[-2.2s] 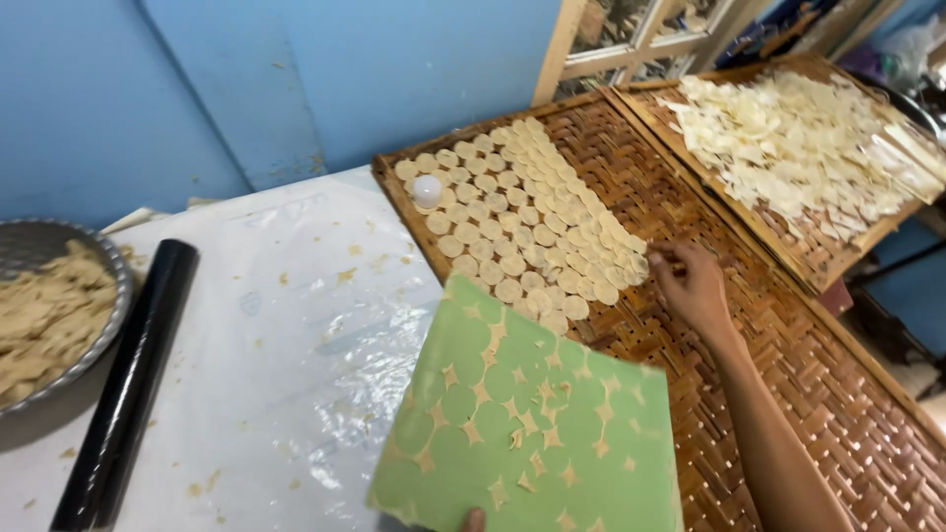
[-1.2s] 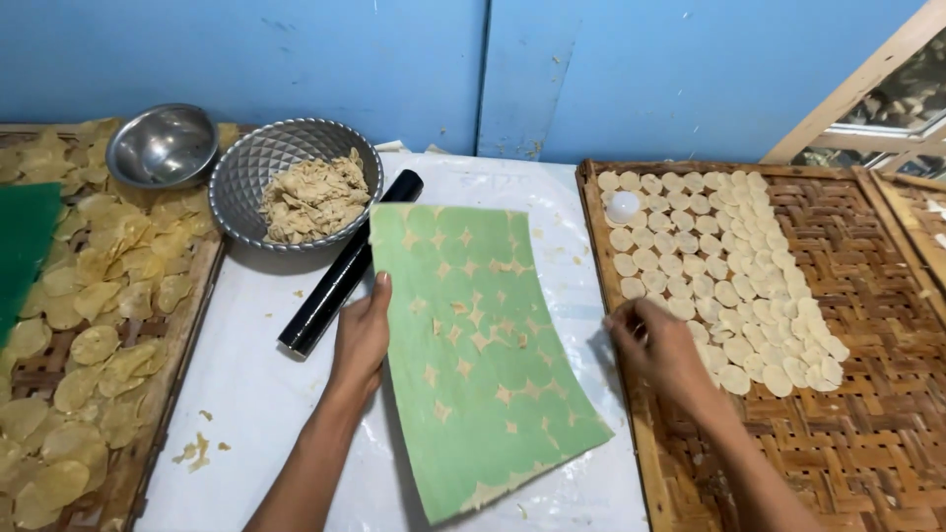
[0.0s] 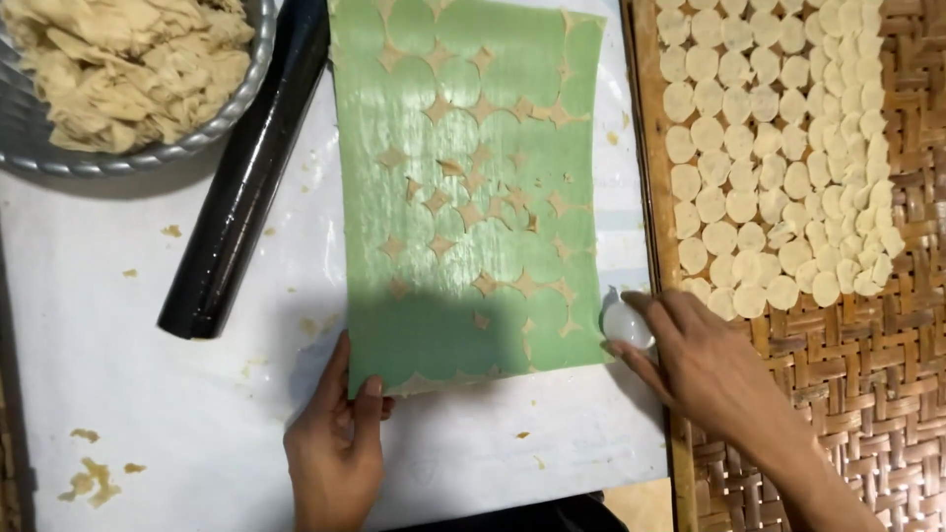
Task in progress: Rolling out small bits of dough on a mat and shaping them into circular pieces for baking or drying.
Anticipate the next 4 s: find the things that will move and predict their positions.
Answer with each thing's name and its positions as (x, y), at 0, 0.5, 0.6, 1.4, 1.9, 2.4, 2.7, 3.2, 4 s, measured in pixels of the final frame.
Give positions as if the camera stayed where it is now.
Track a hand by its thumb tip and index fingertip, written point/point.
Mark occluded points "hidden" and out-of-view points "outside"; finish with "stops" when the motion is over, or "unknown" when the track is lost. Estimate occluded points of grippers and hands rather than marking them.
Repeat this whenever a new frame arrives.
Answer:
light green mat: (470, 195) (475, 195) (476, 191) (479, 189) (479, 189) (494, 197) (481, 208) (478, 256) (484, 269)
small white round cutter: (627, 325) (475, 366) (447, 365) (552, 333) (553, 333) (571, 304) (588, 308) (577, 296) (651, 371)
bunch of dough scraps: (467, 195) (480, 191) (480, 191) (480, 191) (480, 191) (493, 193) (485, 200) (497, 242) (497, 267)
left hand: (373, 385)/(345, 336) (349, 378)/(349, 331) (348, 379)/(352, 332) (434, 381)/(437, 369) (445, 318)/(463, 288) (404, 360)/(375, 334) (399, 355)/(402, 328) (406, 405)/(382, 361) (397, 428)/(365, 376)
right hand: (615, 341)/(627, 291) (466, 395)/(474, 335) (437, 392)/(444, 333) (531, 354)/(554, 309) (531, 351)/(554, 304) (554, 323)/(578, 289) (559, 330)/(580, 295) (559, 322)/(572, 277) (637, 384)/(644, 342)

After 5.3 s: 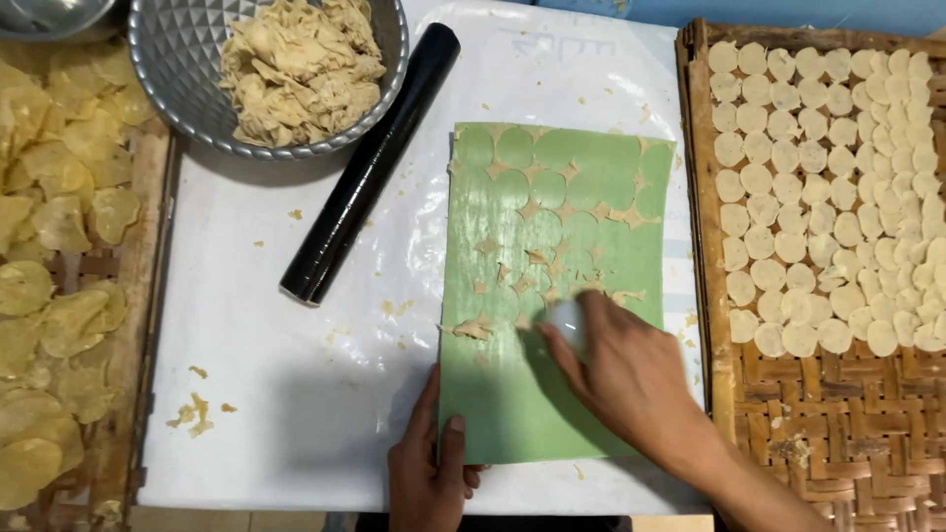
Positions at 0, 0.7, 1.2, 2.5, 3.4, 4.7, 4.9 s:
light green mat: (554, 288) (556, 313) (550, 320) (547, 327) (554, 330) (555, 318) (556, 322)
small white round cutter: (563, 322) (632, 237) (651, 175) (542, 165) (499, 180) (686, 205) (636, 253)
bunch of dough scraps: (535, 281) (550, 298) (546, 301) (527, 296) (524, 314) (542, 312) (542, 312)
left hand: (455, 419)/(437, 366) (444, 432)/(429, 375) (434, 437)/(420, 379) (433, 432)/(421, 376) (429, 431)/(422, 375) (425, 421)/(419, 367) (426, 422)/(420, 367)
right hand: (549, 326)/(571, 314) (622, 244)/(643, 227) (633, 181)/(658, 166) (523, 188)/(535, 145) (492, 201)/(488, 162) (663, 222)/(687, 181) (638, 260)/(636, 216)

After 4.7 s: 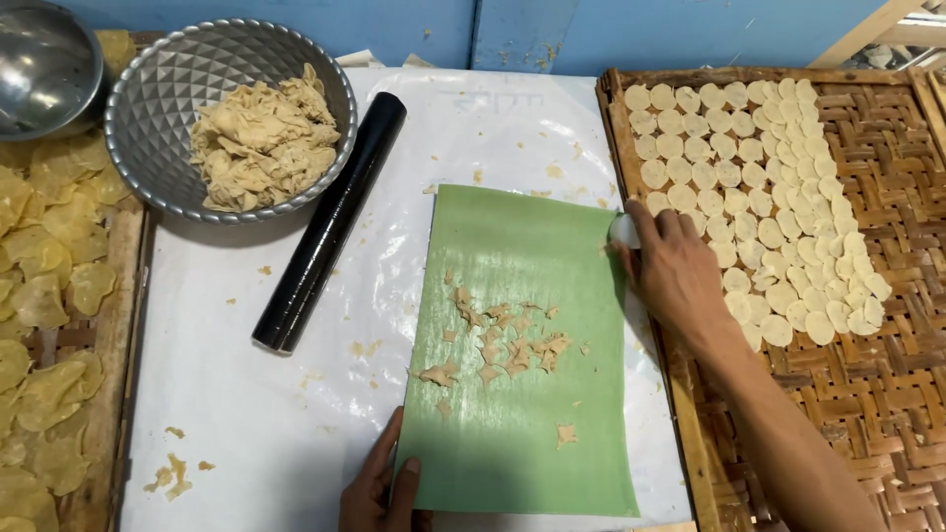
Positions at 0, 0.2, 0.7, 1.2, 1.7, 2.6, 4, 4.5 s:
light green mat: (525, 347) (526, 350) (526, 350) (529, 346) (529, 343) (537, 347) (546, 337) (546, 337)
small white round cutter: (625, 232) (588, 279) (586, 280) (624, 325) (624, 432) (621, 328) (707, 333) (707, 333)
left hand: (411, 461)/(402, 409) (412, 462)/(403, 409) (411, 462)/(401, 410) (418, 467)/(407, 413) (415, 467)/(404, 417) (424, 464)/(413, 413) (456, 456)/(425, 399) (456, 455)/(424, 399)
right hand: (610, 248)/(626, 211) (593, 285)/(587, 246) (575, 305)/(572, 263) (611, 339)/(615, 304) (611, 443)/(612, 400) (611, 352)/(624, 309) (589, 332)/(574, 306) (511, 290)/(484, 260)

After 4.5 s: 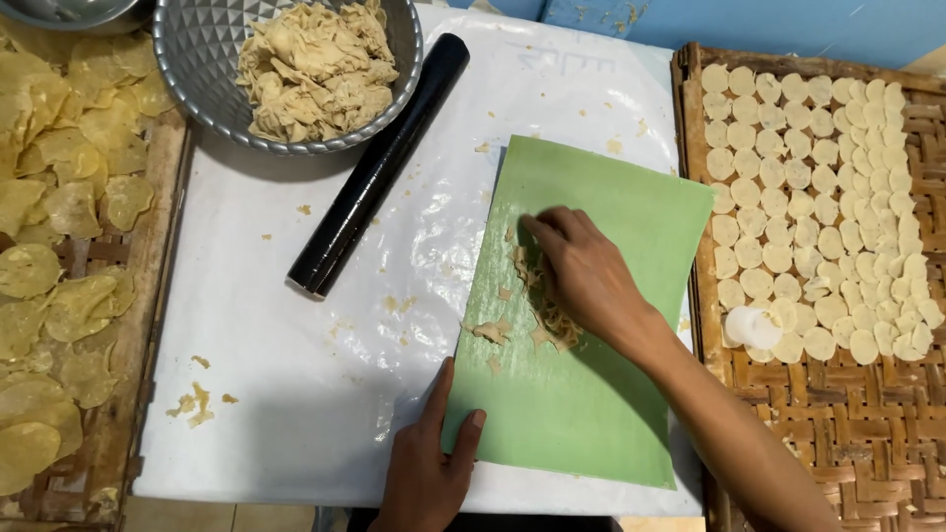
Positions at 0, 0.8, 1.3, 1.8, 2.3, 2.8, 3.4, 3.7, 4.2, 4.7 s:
black rolling pin: (378, 164) (378, 164) (378, 164) (378, 164) (378, 164) (378, 164) (415, 193) (452, 206) (456, 239) (520, 289)
left hand: (478, 416)/(448, 358) (478, 412)/(448, 356) (480, 417)/(449, 359) (483, 419)/(449, 359) (454, 393)/(420, 337) (371, 261)/(328, 208) (397, 316)/(365, 266) (416, 331)/(393, 283) (433, 359)/(409, 297) (457, 342)/(436, 286)
right hand: (549, 257)/(525, 223) (546, 336)/(536, 308) (545, 337)/(543, 313) (544, 340)/(551, 260) (577, 312)/(570, 292) (582, 358)/(571, 337) (570, 273)/(563, 262) (559, 280)/(566, 264) (616, 191)/(623, 165) (605, 173)/(593, 152)

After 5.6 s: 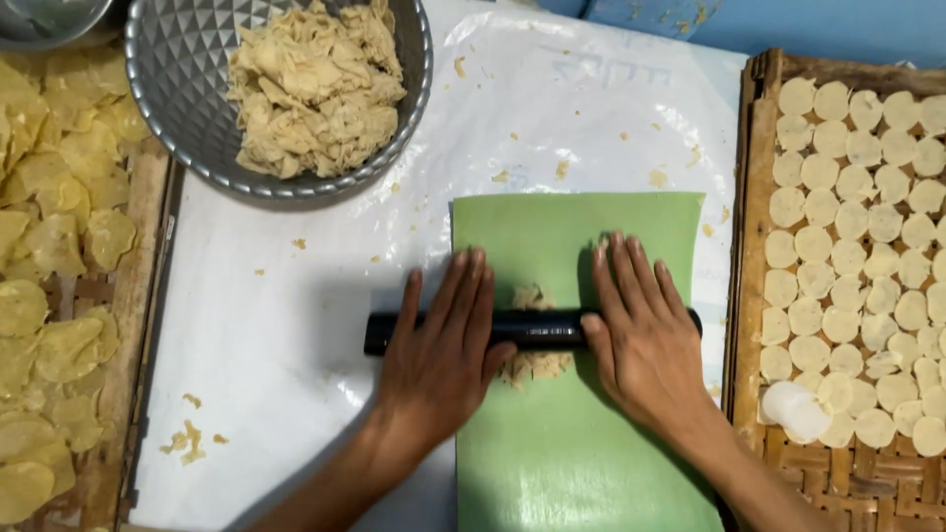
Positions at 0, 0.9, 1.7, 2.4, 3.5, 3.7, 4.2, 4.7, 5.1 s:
black rolling pin: (532, 330) (537, 213) (551, 337) (544, 287) (549, 357) (551, 339) (543, 326) (561, 268) (541, 233)
left hand: (518, 330)/(490, 260) (498, 254)/(493, 188) (526, 345)/(496, 274) (528, 245)/(485, 167) (524, 420)/(496, 357) (525, 369)/(494, 304) (523, 346)/(483, 271) (540, 226)/(496, 150) (488, 270)/(493, 210)
right hand: (589, 306)/(601, 237) (694, 123)/(679, 76) (586, 331)/(599, 261) (591, 219)/(609, 154) (598, 394)/(615, 330) (587, 348)/(607, 275) (575, 329)/(597, 254) (591, 219)/(613, 154) (595, 161)/(617, 107)

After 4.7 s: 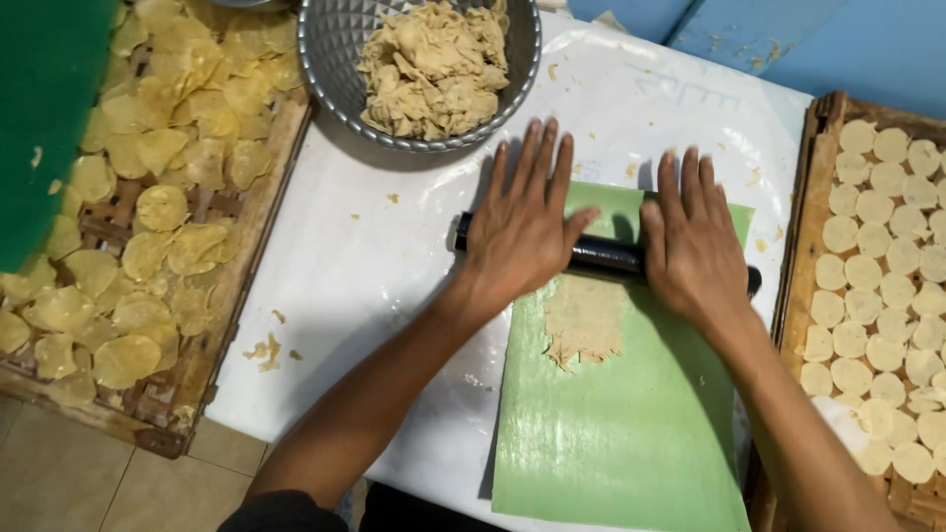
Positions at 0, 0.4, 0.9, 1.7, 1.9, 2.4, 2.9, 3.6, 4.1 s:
black rolling pin: (608, 256) (593, 223) (586, 305) (585, 263) (588, 236) (599, 205) (597, 268) (602, 353) (600, 397)
left hand: (595, 211)/(562, 144) (540, 252)/(553, 196) (541, 320)/(538, 275) (553, 314)/(541, 247) (573, 250)/(548, 179) (550, 221)/(545, 160) (558, 286)/(537, 239) (561, 398)/(545, 321) (518, 396)/(542, 362)
right hand: (641, 212)/(664, 159) (650, 159)/(673, 117) (625, 323)/(639, 266) (611, 278)/(638, 214) (603, 242)/(635, 178) (680, 125)/(685, 88) (646, 197)/(666, 149) (636, 426)/(661, 358) (613, 428)/(635, 368)

